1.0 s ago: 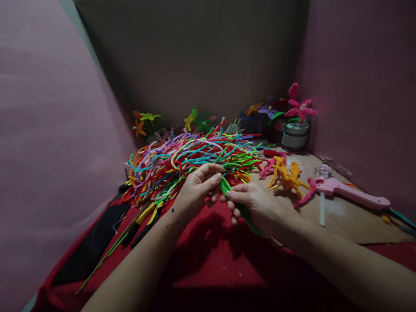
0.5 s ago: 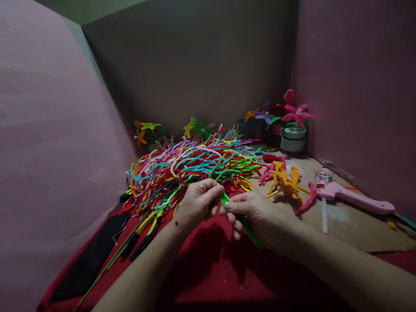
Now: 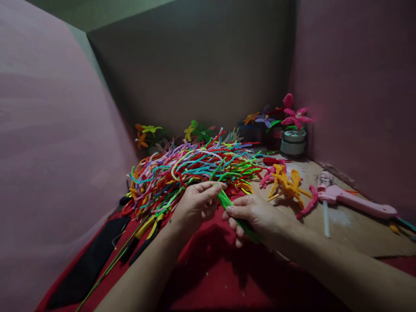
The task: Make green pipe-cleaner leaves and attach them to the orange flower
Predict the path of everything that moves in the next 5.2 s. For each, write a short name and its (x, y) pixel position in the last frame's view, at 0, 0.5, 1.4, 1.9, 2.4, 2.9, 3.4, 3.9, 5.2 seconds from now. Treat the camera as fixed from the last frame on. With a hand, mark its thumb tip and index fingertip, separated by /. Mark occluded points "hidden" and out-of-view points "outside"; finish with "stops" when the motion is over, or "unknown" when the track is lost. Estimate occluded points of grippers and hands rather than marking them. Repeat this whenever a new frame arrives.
green pipe-cleaner leaf: (226, 201) (221, 203) (211, 187) (219, 185) (217, 187) (219, 197) (219, 200) (218, 190) hidden
left hand: (222, 187)/(224, 192) (218, 184)/(221, 195) (223, 188)/(219, 203) (232, 196)/(230, 208) (230, 194)/(225, 206) (217, 183)/(210, 195) (213, 181)/(206, 193) (226, 200)/(226, 202) (227, 208)/(233, 208)
right hand: (225, 212)/(227, 221) (221, 214)/(221, 227) (218, 207)/(220, 216) (225, 208)/(227, 218) (225, 209)/(226, 220) (225, 213)/(225, 225) (226, 216)/(226, 228) (226, 211)/(227, 223) (229, 221)/(234, 230)

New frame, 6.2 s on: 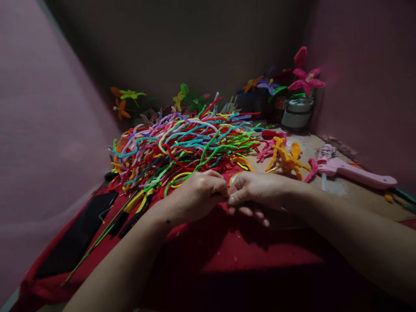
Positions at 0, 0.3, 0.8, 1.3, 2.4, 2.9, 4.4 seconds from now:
green pipe-cleaner leaf: hidden (225, 190) (226, 188) (228, 190) (222, 170) hidden hidden
left hand: (226, 195)/(228, 207) (220, 189)/(226, 195) (223, 190)/(227, 192) (222, 192)/(226, 200) (222, 177)/(222, 185) (221, 184)/(223, 193) (219, 180)/(224, 188)
right hand: (230, 206)/(232, 215) (229, 191)/(234, 203) (231, 195)/(232, 203) (232, 194)/(237, 201) (230, 172)/(230, 177) (226, 178)/(226, 185) (230, 175)/(229, 181)

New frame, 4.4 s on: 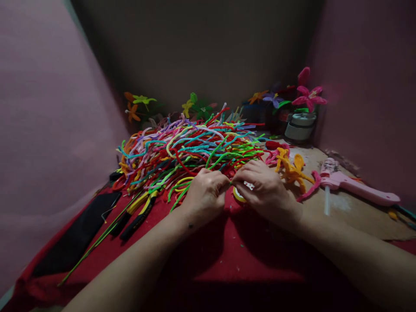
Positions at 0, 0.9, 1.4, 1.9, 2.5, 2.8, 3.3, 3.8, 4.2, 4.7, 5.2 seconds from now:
green pipe-cleaner leaf: hidden (235, 197) hidden hidden (219, 164) (217, 168) (220, 174) (222, 182) (222, 170) (232, 157) (237, 153)
left hand: (224, 186)/(228, 195) (224, 190)/(228, 198) (219, 190)/(223, 199) (223, 194)/(224, 204) (216, 163)/(214, 167) (237, 175)/(229, 187) (230, 170)/(221, 180) (218, 164)/(215, 172) (207, 151)/(208, 157) (239, 182)/(235, 192) (238, 179)/(237, 188)
right hand: (236, 181)/(234, 188) (237, 196)/(237, 194) (233, 192)/(242, 205) (231, 205)/(234, 212) (234, 175)/(237, 188) (231, 184)/(234, 198) (234, 198)/(240, 208) (231, 201)/(239, 208) (229, 187)/(237, 198) (238, 173)/(240, 178) (241, 169)/(245, 179)

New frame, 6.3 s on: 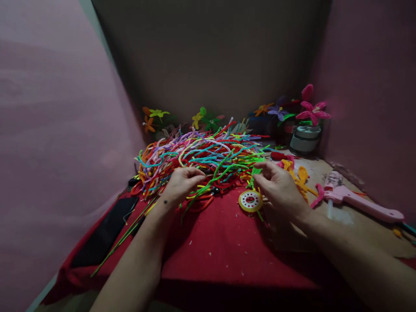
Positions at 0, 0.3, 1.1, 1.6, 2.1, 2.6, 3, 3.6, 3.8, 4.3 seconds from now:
long green pipe cleaners: (209, 183) (214, 182) (241, 182) (250, 182) (262, 183) (261, 183) (253, 195) (251, 199) (251, 199) (240, 184)
left hand: (206, 177)/(206, 178) (210, 186)/(211, 189) (230, 194)/(229, 200) (228, 195)/(227, 204) (231, 203)/(219, 211) (233, 206)/(219, 211) (239, 207)/(241, 206) (251, 198)/(249, 205) (252, 204)/(251, 208) (243, 191)/(242, 197)
right hand: (254, 176)/(252, 169) (233, 193)/(230, 199) (257, 157)/(253, 168) (286, 142)/(281, 153) (306, 137)/(311, 143) (316, 129)/(314, 140) (302, 139)/(305, 152) (275, 147)/(275, 151) (273, 148)/(275, 150) (240, 184)/(236, 186)

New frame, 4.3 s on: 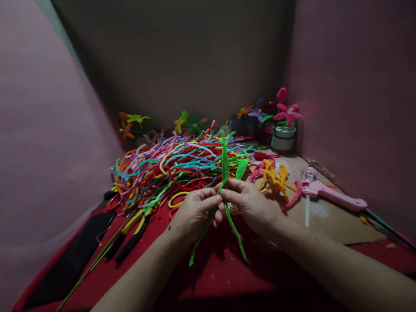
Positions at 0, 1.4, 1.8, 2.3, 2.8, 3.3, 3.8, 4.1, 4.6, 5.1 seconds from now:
long green pipe cleaners: (221, 189) (219, 192) (221, 193) (220, 198) (220, 196) (219, 195) (211, 189) (205, 190) (213, 186) (211, 188)
left hand: (224, 196)/(224, 202) (220, 196)/(219, 197) (221, 197)/(219, 195) (222, 200)/(225, 196) (222, 197)/(224, 202) (223, 196)/(223, 194) (211, 190)/(214, 189) (204, 188)/(203, 188) (204, 175)/(207, 177) (203, 176)/(201, 179)
right hand: (221, 190)/(218, 191) (223, 195)/(224, 190) (224, 196)/(225, 191) (225, 200)/(224, 192) (224, 210)/(219, 211) (224, 210)/(211, 209) (221, 203)/(209, 187) (223, 205)/(212, 193) (220, 205)/(214, 202) (219, 200)/(213, 206)

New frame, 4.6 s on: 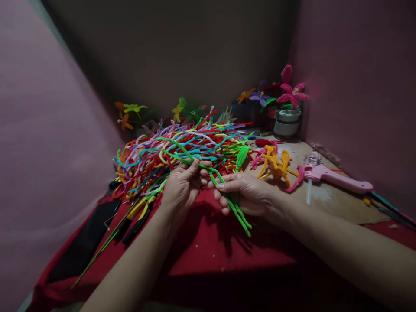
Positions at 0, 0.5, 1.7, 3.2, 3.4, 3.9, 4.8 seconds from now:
long green pipe cleaners: (211, 172) (209, 174) (201, 182) (204, 174) (201, 176) (204, 173) (202, 178)
left hand: (201, 161)/(204, 163) (200, 163)/(199, 165) (194, 163)/(190, 167) (201, 168)/(201, 171) (199, 167)/(199, 170) (207, 174)/(210, 173) (168, 156)/(166, 162)
right hand: (218, 190)/(212, 187) (218, 186)/(211, 192) (209, 195)/(212, 210) (209, 184)/(214, 196) (209, 188)/(213, 199) (206, 179)/(210, 191) (211, 188)/(211, 196)

